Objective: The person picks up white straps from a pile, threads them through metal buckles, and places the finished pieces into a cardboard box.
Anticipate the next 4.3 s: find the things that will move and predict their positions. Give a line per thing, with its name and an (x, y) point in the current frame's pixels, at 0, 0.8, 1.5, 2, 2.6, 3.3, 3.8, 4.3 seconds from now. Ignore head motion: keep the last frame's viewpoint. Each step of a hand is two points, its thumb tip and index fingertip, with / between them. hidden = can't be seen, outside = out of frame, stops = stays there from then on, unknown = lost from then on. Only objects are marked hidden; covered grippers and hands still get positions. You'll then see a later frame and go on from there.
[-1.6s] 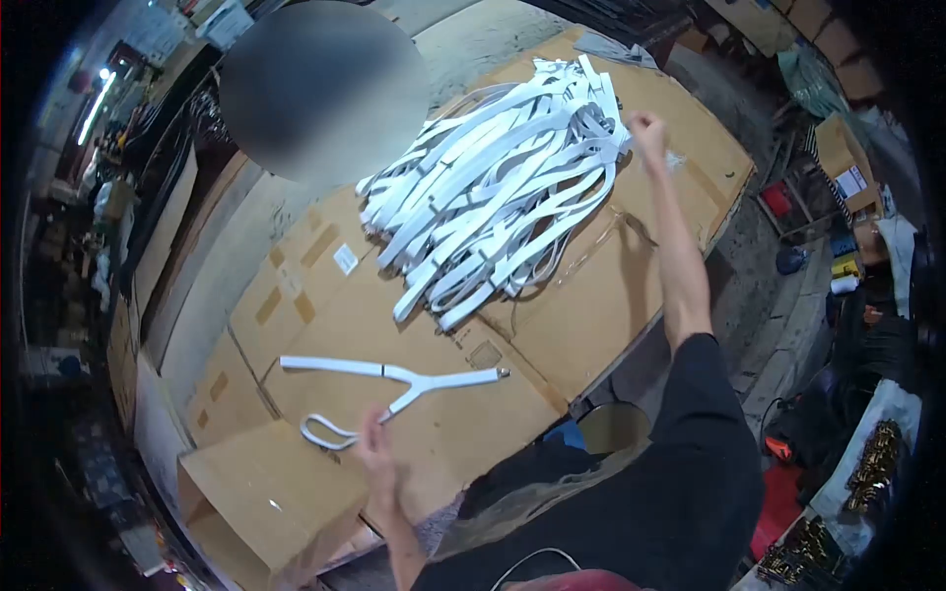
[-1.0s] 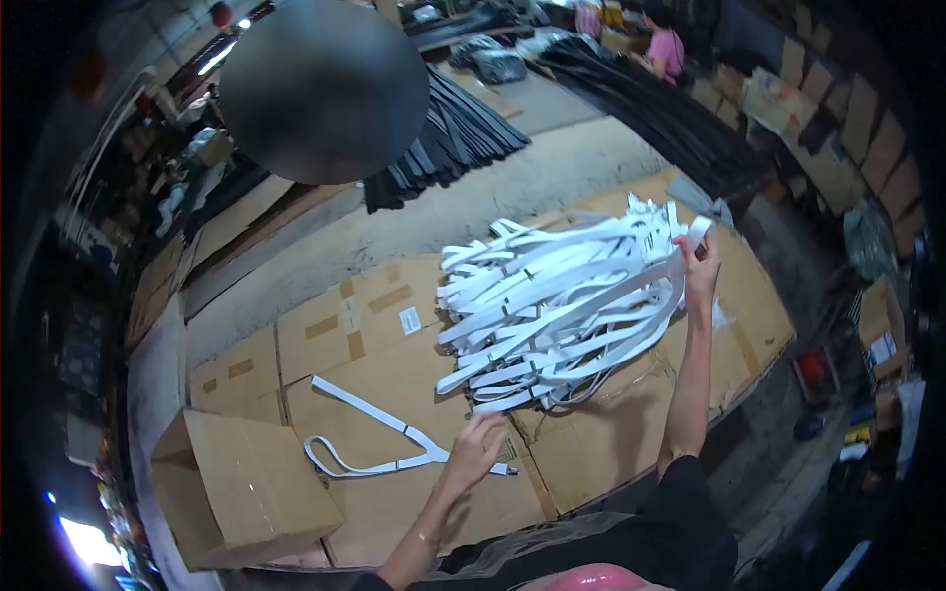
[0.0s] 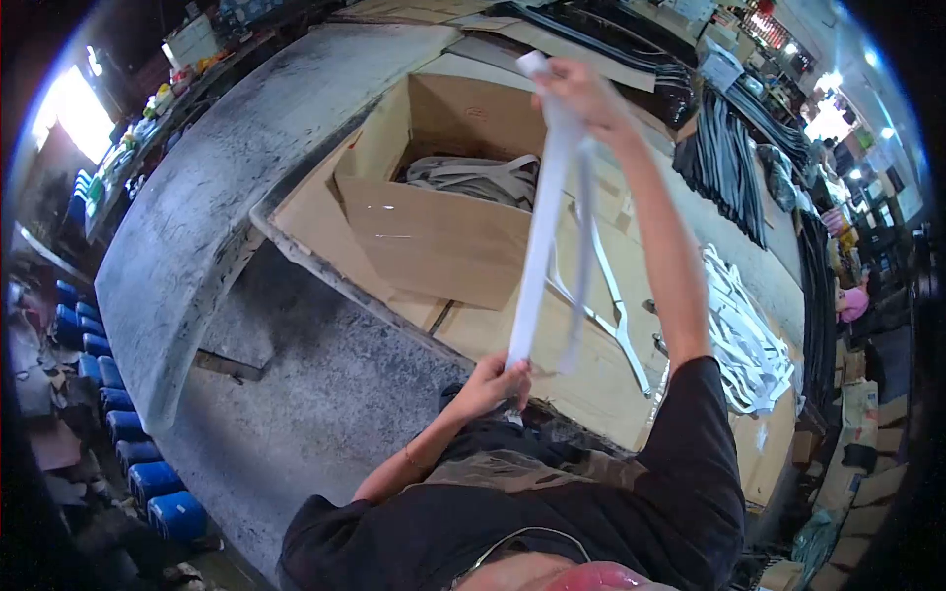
white Y-shaped suspender strap: (548, 207) (511, 253) (525, 291) (536, 275) (519, 272) (530, 224) (534, 233) (514, 254)
left hand: (525, 361)/(528, 372) (549, 306)/(563, 305) (492, 393)/(513, 380) (539, 367)/(552, 371) (502, 245)/(533, 267) (505, 263)/(512, 261) (506, 258)/(505, 257) (342, 363)/(349, 368)
right hand: (532, 78)/(532, 85) (550, 359)/(558, 338) (518, 403)/(521, 391) (545, 404)/(538, 406) (507, 390)/(509, 395) (520, 261)/(523, 260) (514, 272)/(516, 270) (526, 299)/(541, 296)

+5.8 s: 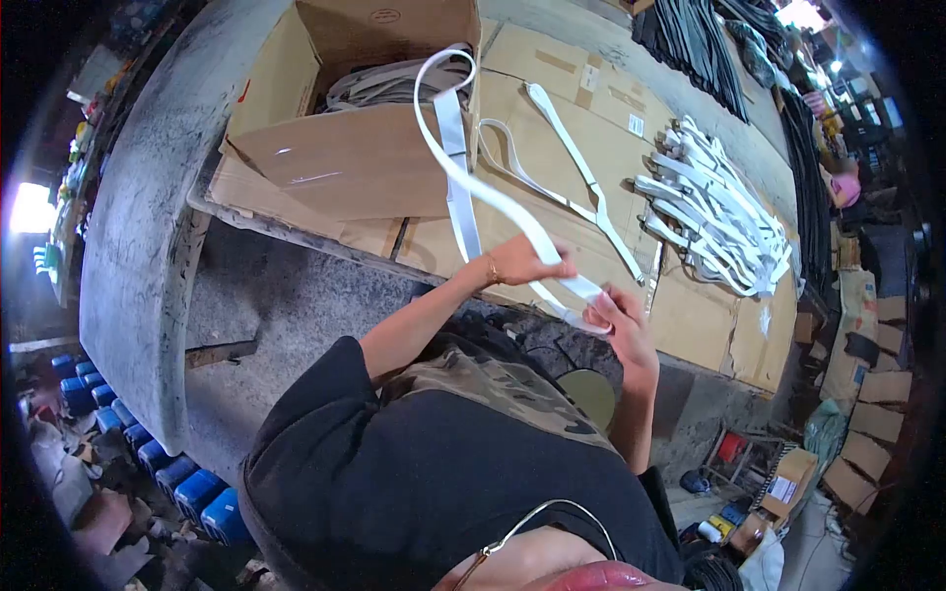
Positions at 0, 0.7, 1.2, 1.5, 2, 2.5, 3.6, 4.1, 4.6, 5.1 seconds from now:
white Y-shaped suspender strap: (473, 185) (533, 180) (495, 134) (461, 114) (474, 101) (473, 101) (462, 148) (433, 157) (457, 118) (465, 94)
left hand: (577, 274)/(560, 268) (554, 226)/(573, 229) (488, 145)/(526, 148) (515, 169)/(518, 158) (520, 174)/(507, 156) (501, 193)/(507, 150) (366, 148)/(362, 149) (374, 118)/(351, 109) (383, 5)/outside (421, 29)/(412, 16)
right hand: (598, 295)/(591, 306) (569, 284)/(555, 286) (538, 264)/(535, 250) (476, 108)/(484, 90) (520, 80)/(519, 78) (531, 187)/(544, 160) (488, 211)/(477, 199) (478, 220)/(475, 212) (514, 218)/(509, 208) (496, 184)/(503, 181)

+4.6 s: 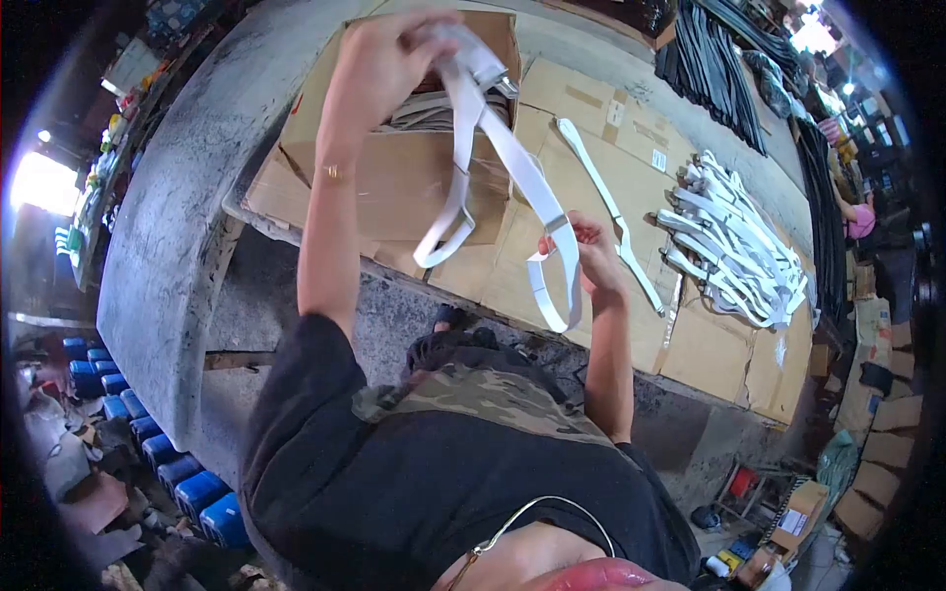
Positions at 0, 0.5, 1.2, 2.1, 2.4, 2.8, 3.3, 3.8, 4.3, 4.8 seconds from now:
white Y-shaped suspender strap: (506, 148) (507, 126) (510, 126) (503, 122) (510, 124) (515, 130) (498, 204) (614, 203) (785, 342) (689, 431)
left hand: (447, 41)/(454, 23) (474, 64)/(464, 51) (535, 186)/(565, 188) (435, 176)/(423, 164) (455, 189)/(446, 200) (462, 195)/(456, 196) (542, 148)/(537, 139) (635, 154)/(643, 143) (754, 301)/(793, 309) (742, 405)/(753, 397)
right hand: (550, 242)/(545, 233) (532, 211)/(538, 209) (562, 209)/(556, 205) (523, 185)/(520, 178) (538, 183)/(543, 180) (538, 178)/(537, 177) (557, 158)/(557, 148) (588, 289)/(565, 286) (684, 386)/(670, 369) (711, 395)/(690, 345)

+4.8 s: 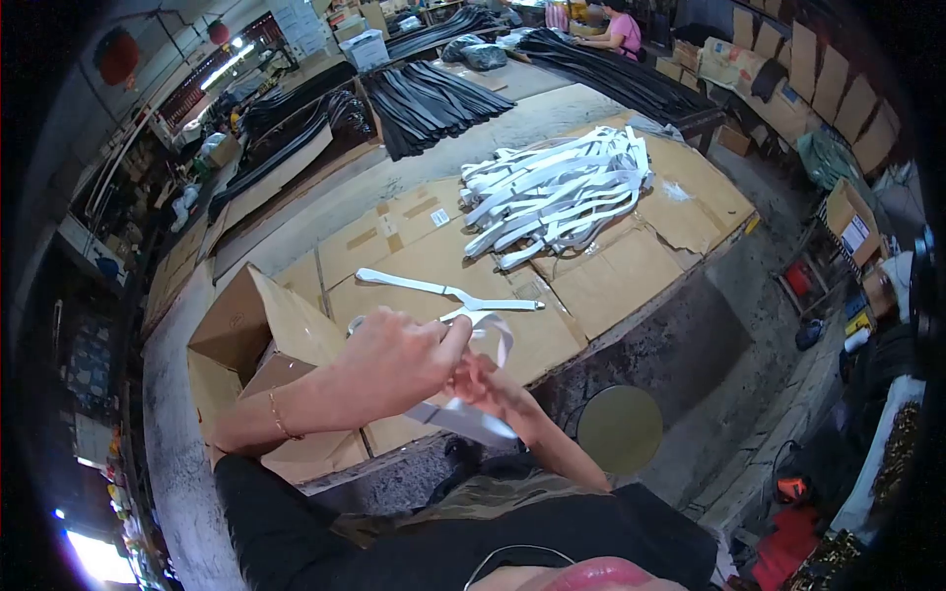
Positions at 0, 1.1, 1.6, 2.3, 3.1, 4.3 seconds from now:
white Y-shaped suspender strap: (470, 406) (535, 408) (530, 412) (501, 471) (461, 434) (554, 402)
left hand: (446, 353)/(442, 340) (493, 431)/(481, 433) (488, 436)/(483, 449) (356, 539)/(349, 535) (386, 476)/(383, 477) (547, 419)/(538, 415)
right hand: (480, 358)/(435, 348) (639, 330)/(622, 341) (638, 337)/(626, 335) (700, 292)/(701, 291) (571, 354)/(568, 357) (567, 387)/(551, 390)

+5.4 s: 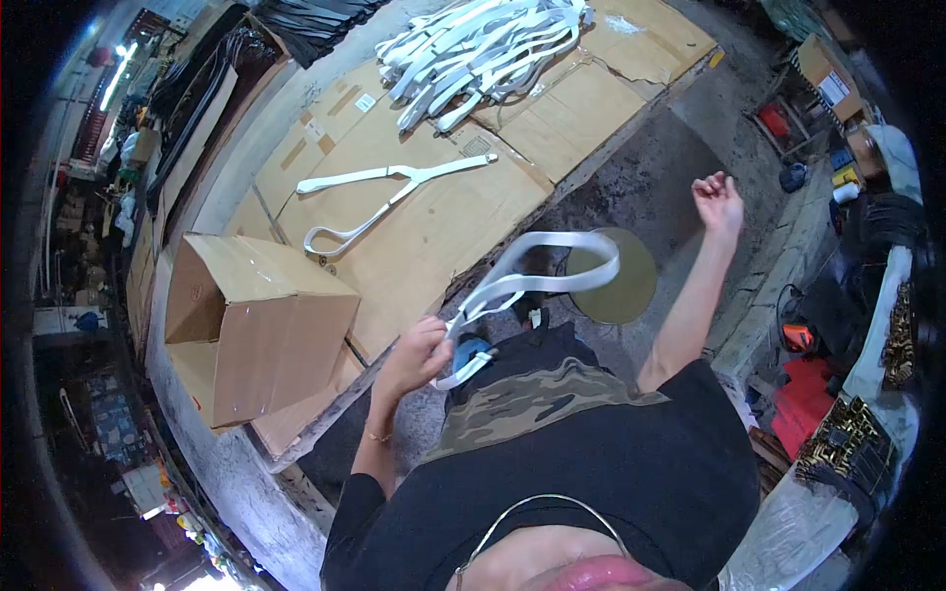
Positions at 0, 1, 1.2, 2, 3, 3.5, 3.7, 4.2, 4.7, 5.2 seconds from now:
white Y-shaped suspender strap: (503, 281) (524, 287) (542, 294) (492, 324) (537, 287) (606, 302) (629, 302) (628, 265) (491, 278) (436, 256)
left hand: (456, 345)/(444, 353) (505, 318)/(494, 330) (518, 335)/(508, 342) (439, 381)/(428, 391) (466, 379)/(453, 381) (422, 451)/(394, 446) (415, 457)/(396, 445) (406, 462)/(393, 452) (413, 353)/(410, 370) (395, 217)/(419, 223)
right hand: (722, 175)/(715, 174) (557, 241)/(545, 241) (609, 212)/(599, 212) (590, 193)/(578, 199) (619, 139)/(608, 146) (762, 131)/(752, 130) (771, 108)/(762, 109) (735, 59)/(728, 65) (539, 156)/(537, 162) (441, 257)/(437, 275)

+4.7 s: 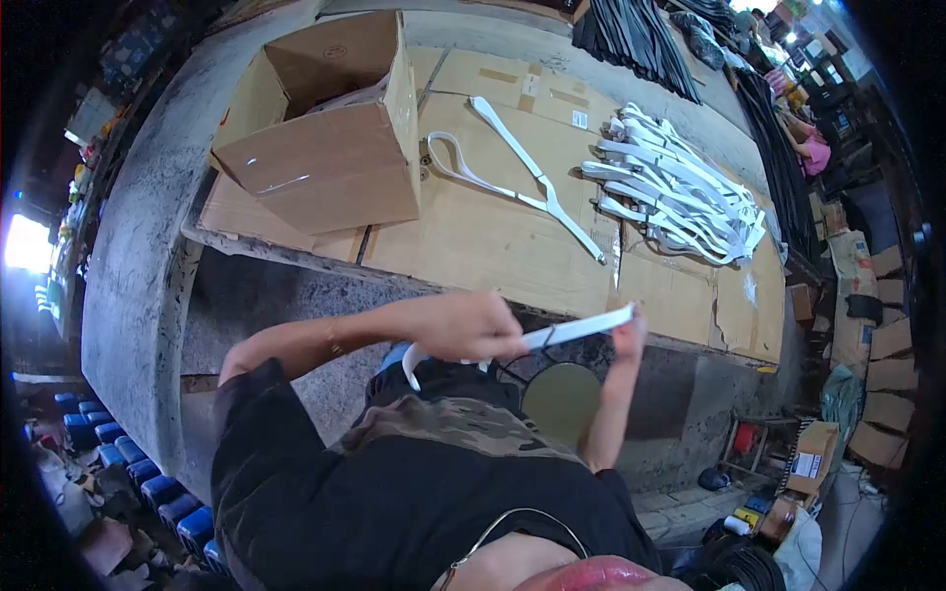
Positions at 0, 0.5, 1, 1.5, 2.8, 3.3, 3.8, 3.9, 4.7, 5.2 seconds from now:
white Y-shaped suspender strap: (544, 337) (562, 295) (630, 281) (562, 171) (528, 186) stops
white Y-shaped suspender strap: hidden hidden hidden hidden hidden (688, 238) (754, 175) (763, 153) (398, 86) (346, 138)
left hand: (520, 350)/(490, 351) (582, 247)/(584, 268) (601, 316)/(614, 258) (515, 119)/(518, 113) (797, 161)/(798, 159) (656, 190)/(648, 189) (700, 187)/(700, 173) (721, 173)/(725, 138) (435, 237)/(440, 242) (356, 229)/(382, 226)
right hand: (638, 303)/(632, 304) (595, 316)/(555, 309) (665, 276)/(662, 278) (658, 244)/(657, 255) (639, 239)/(643, 232) (737, 250)/(737, 258) (806, 181)/(806, 178) (810, 157)/(810, 150) outside (390, 144)/(396, 144)

